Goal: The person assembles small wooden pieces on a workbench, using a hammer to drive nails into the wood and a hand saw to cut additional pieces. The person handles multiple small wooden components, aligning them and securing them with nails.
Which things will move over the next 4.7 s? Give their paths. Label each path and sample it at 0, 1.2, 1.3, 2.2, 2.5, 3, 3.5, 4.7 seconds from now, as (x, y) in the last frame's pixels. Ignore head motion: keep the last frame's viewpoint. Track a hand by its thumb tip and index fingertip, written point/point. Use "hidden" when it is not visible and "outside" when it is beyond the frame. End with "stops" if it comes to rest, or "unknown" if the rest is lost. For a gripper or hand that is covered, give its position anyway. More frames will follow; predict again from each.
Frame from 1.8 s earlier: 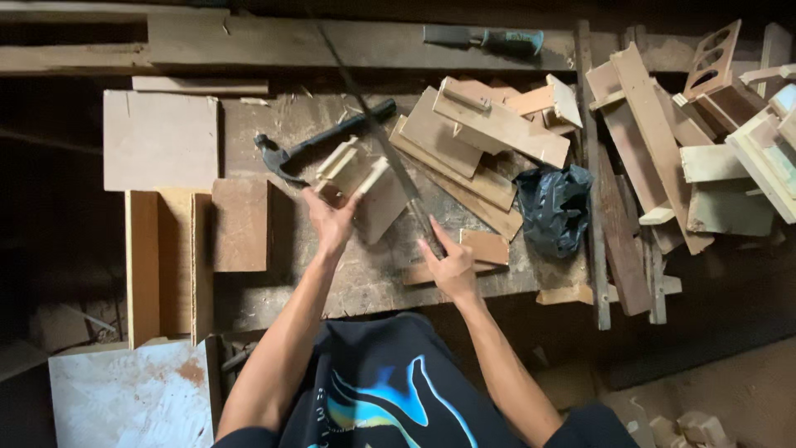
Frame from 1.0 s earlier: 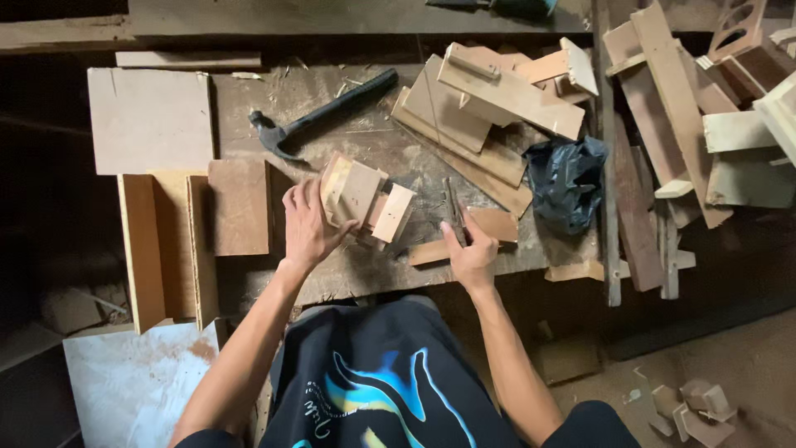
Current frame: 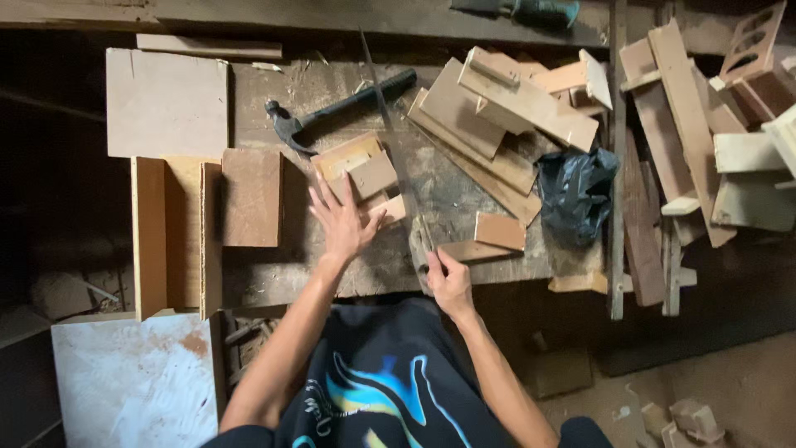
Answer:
hand saw: (399, 168) (406, 154) (406, 152) (383, 159) (384, 159) (370, 169) (381, 174) (388, 185)
small nailed wooden assembly: (359, 182) (346, 165) (345, 165) (346, 166) (347, 165) (343, 168) (347, 157) (348, 151)
left hand: (384, 214)/(345, 172) (314, 172)/(291, 172) (299, 170)/(297, 175) (300, 150)/(302, 162) (301, 150)/(305, 165) (301, 153)/(304, 165) (302, 145)/(303, 157) (305, 137)/(296, 143)
right hand: (427, 255)/(427, 253) (428, 234)/(421, 238) (428, 231)/(421, 234) (414, 228)/(410, 227) (416, 239)/(411, 236) (406, 245)/(407, 234) (403, 246)/(402, 239) (416, 255)/(417, 245)

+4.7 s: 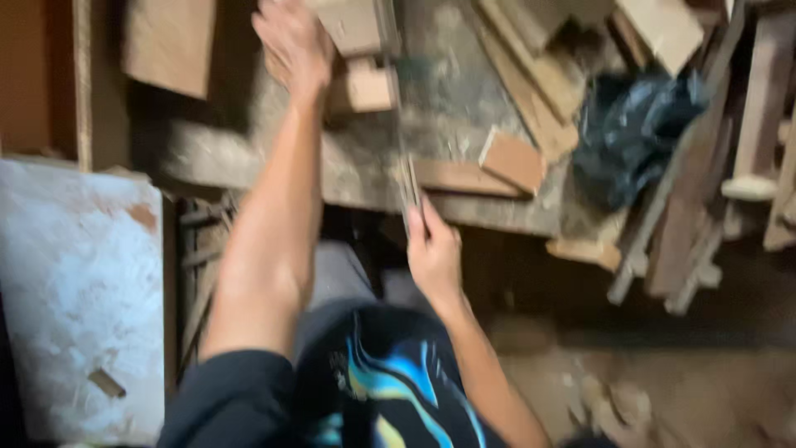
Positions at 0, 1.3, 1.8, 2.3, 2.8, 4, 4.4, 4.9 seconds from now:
hand saw: (399, 106) (402, 84) (411, 106) (407, 107) (397, 112) (397, 116) (395, 119) (407, 104)
small nailed wooden assembly: (354, 47) (359, 51) (364, 58) (358, 68) (347, 66) (352, 66) (354, 64) (337, 63)
left hand: (296, 12)/(284, 20) (298, 18)/(299, 37) (299, 13)/(296, 30) (299, 25)/(296, 45) (310, 58)/(305, 79) (309, 43)/(303, 59) (305, 39)/(302, 58) (295, 52)/(291, 70)
right hand: (418, 211)/(421, 197) (414, 194)/(417, 179) (418, 208)/(422, 196) (422, 204)/(425, 193) (420, 215)/(422, 200) (403, 208)/(404, 197) (405, 212)/(406, 198) (418, 208)/(411, 209)

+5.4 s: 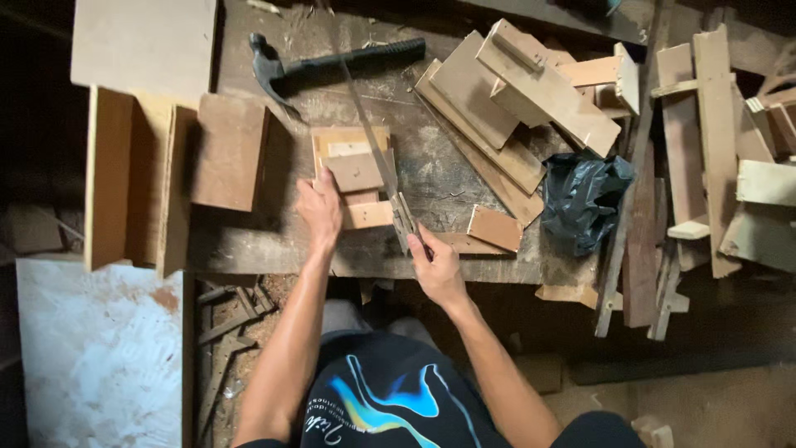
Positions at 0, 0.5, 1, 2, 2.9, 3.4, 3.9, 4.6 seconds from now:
hand saw: (376, 147) (378, 126) (398, 123) (451, 104) (441, 118) (513, 109) (521, 106) (484, 105)
small nailed wooden assembly: (354, 175) (349, 156) (361, 159) (410, 146) (383, 156) stops
long pale wooden plank: (480, 134) (480, 134) (480, 134) (480, 134) (480, 134) (439, 131) (445, 145) (384, 180)
left hand: (322, 172)/(320, 189) (326, 155)/(307, 162) (353, 167)/(328, 163) (389, 194)/(396, 168) (422, 219)/(425, 177) (474, 182)/(484, 165) (486, 212)/(488, 202) (428, 171)/(398, 130)
right hand: (409, 239)/(410, 223) (401, 241)/(406, 225) (414, 234)/(422, 220) (467, 205)/(474, 184) (454, 211)/(464, 187) (506, 190)/(524, 168) (521, 186)/(540, 160) (491, 195)/(501, 171)

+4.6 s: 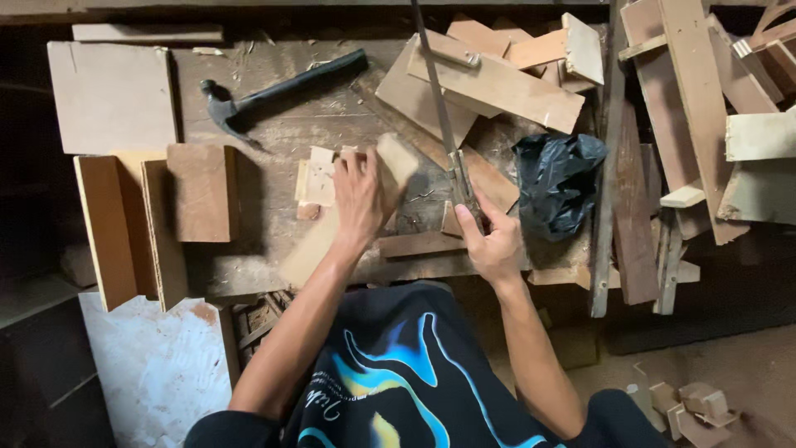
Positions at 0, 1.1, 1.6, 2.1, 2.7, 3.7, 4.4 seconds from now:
hand saw: (444, 118) (430, 141) (441, 151) (408, 151) (404, 141) (406, 152) (402, 136)
small nailed wooden assembly: (323, 184) (346, 171) (362, 174) (347, 126) (341, 115) (350, 124) (344, 108)
long pale wooden plank: (348, 212) (386, 210) (377, 213) (337, 169) (334, 162) (327, 164) (329, 148)
left hand: (407, 185)/(371, 149) (395, 203)/(383, 140) (391, 218)/(381, 161) (354, 187)/(366, 118) (386, 147)/(349, 106) (391, 148)/(358, 94) (387, 136)/(353, 85)
right hand: (462, 209)/(472, 182) (449, 254)/(450, 238) (456, 248)/(455, 234) (421, 230)/(424, 219) (415, 222)/(422, 211) (421, 219)/(423, 224) (416, 212)/(417, 217)

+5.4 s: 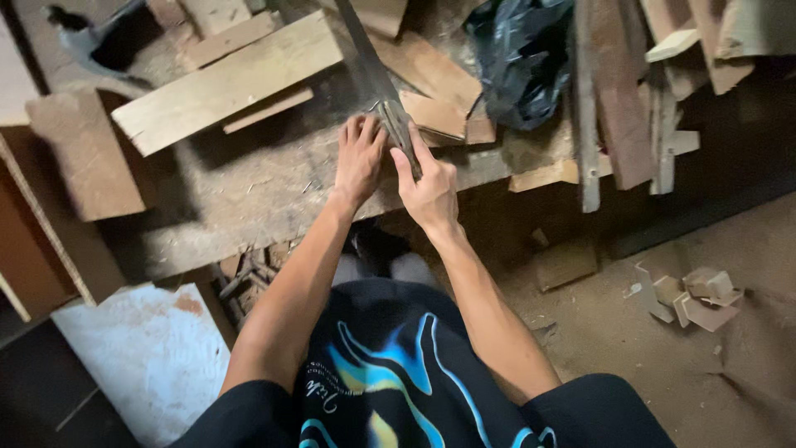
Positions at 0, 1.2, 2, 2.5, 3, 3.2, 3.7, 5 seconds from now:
hand saw: (373, 68) (325, 71) (330, 84) (334, 83) (326, 78) (326, 71) (322, 47) (323, 65)
small nailed wooden assembly: (226, 37) (236, 36) (230, 32) (232, 32) (225, 21) (227, 22) (233, 22) (231, 27)
narrow brown wooden strip: (417, 134) (438, 109) stops
small brown plywood rectangle: (434, 115) (449, 55) stops
left hand: (382, 154)/(385, 124) (305, 73)/(244, 22) (303, 69)/(250, 19) (304, 68)/(256, 17) (303, 61)/(255, 14) (303, 64)/(259, 19) (308, 67)/(262, 26) (302, 66)/(256, 20)
right hand: (395, 152)/(411, 123) (352, 162)/(357, 164) (358, 167)/(355, 148) (375, 180)/(368, 192) (359, 159)/(363, 170) (360, 158)/(362, 174) (358, 149)/(353, 157) (364, 144)/(359, 169)

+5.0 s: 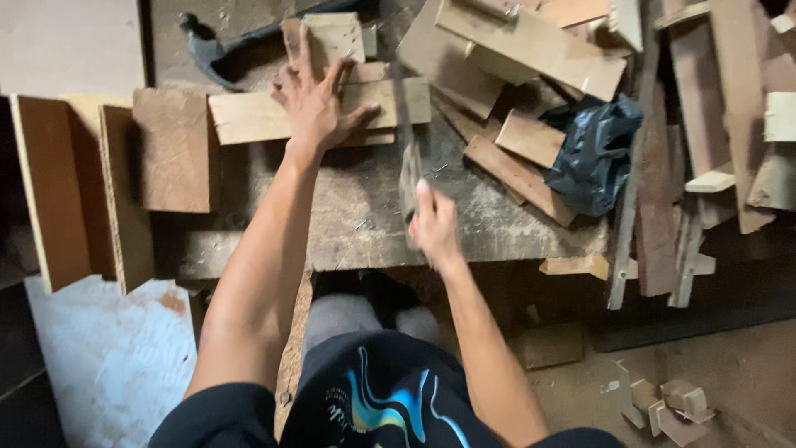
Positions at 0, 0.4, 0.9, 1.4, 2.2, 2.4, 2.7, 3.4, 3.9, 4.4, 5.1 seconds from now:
right hand: (421, 186)/(407, 206) (425, 196)/(411, 218) (407, 207)/(410, 202) (409, 204)/(412, 198) (413, 214)/(416, 201) (409, 209)/(413, 193) (410, 217)/(416, 207) (420, 207)/(421, 202) (416, 205)/(420, 198) (417, 204)/(420, 196) (414, 212)/(418, 202)

